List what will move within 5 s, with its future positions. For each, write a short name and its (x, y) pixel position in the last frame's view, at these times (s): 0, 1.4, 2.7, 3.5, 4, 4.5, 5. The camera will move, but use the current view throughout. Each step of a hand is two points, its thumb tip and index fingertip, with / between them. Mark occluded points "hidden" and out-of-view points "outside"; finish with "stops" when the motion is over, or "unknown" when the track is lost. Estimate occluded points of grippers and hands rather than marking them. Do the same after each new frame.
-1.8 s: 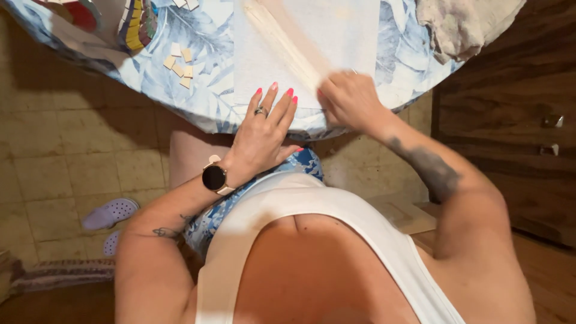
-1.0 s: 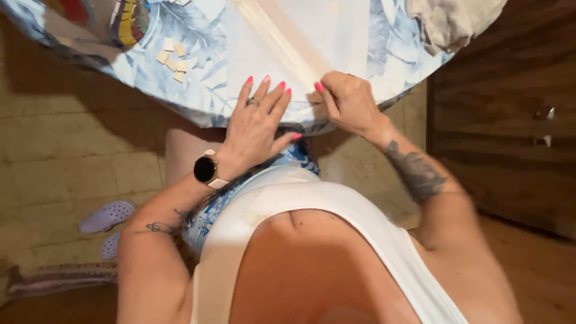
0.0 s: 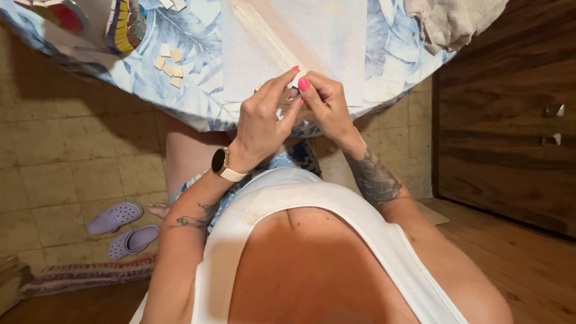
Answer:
small white mosaic tile: (298, 79) hidden hidden (281, 66) (285, 71) hidden hidden
left hand: (298, 98)/(295, 71) (292, 140)/(290, 98) (291, 83)/(275, 44) (282, 76)/(282, 52) (289, 88)/(282, 49) (297, 142)/(292, 102) (294, 142)/(292, 101)

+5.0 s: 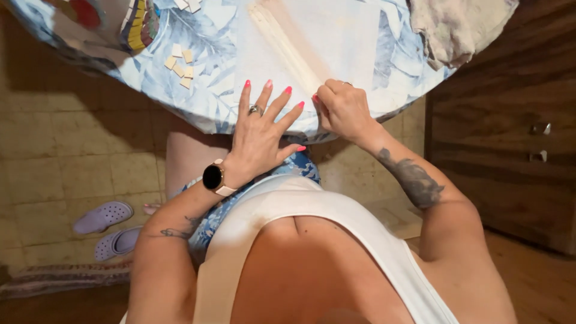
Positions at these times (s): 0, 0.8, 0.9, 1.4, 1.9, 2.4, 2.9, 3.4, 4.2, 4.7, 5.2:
left hand: (302, 147)/(303, 106) (318, 130)/(308, 96) (322, 120)/(309, 85) (301, 100)/(300, 88) (304, 130)/(294, 94) (297, 147)/(295, 104) (298, 146)/(295, 102) (298, 140)/(295, 101) (302, 114)/(299, 82) (300, 114)/(300, 85) (298, 116)/(298, 92)
right hand: (314, 98)/(323, 99) (324, 94)/(326, 103) (318, 87)/(315, 102) (310, 92)/(303, 100) (306, 89)/(314, 104) (260, 28)/(273, 35) (295, 76)/(309, 84) (314, 98)/(322, 98) (302, 89)/(295, 108) (305, 96)/(293, 107) (303, 91)/(301, 108)

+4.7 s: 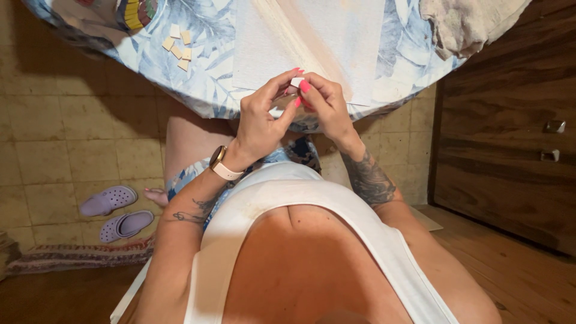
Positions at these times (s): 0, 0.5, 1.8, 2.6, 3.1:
left hand: (297, 100)/(298, 69) (295, 102)/(295, 76) (292, 102)/(293, 75) (271, 96)/(253, 66) (241, 94)/(238, 71)
right hand: (303, 81)/(290, 93) (301, 75)/(299, 94) (297, 81)/(295, 100) (270, 46)/(276, 62) (193, 2)/(201, 4)

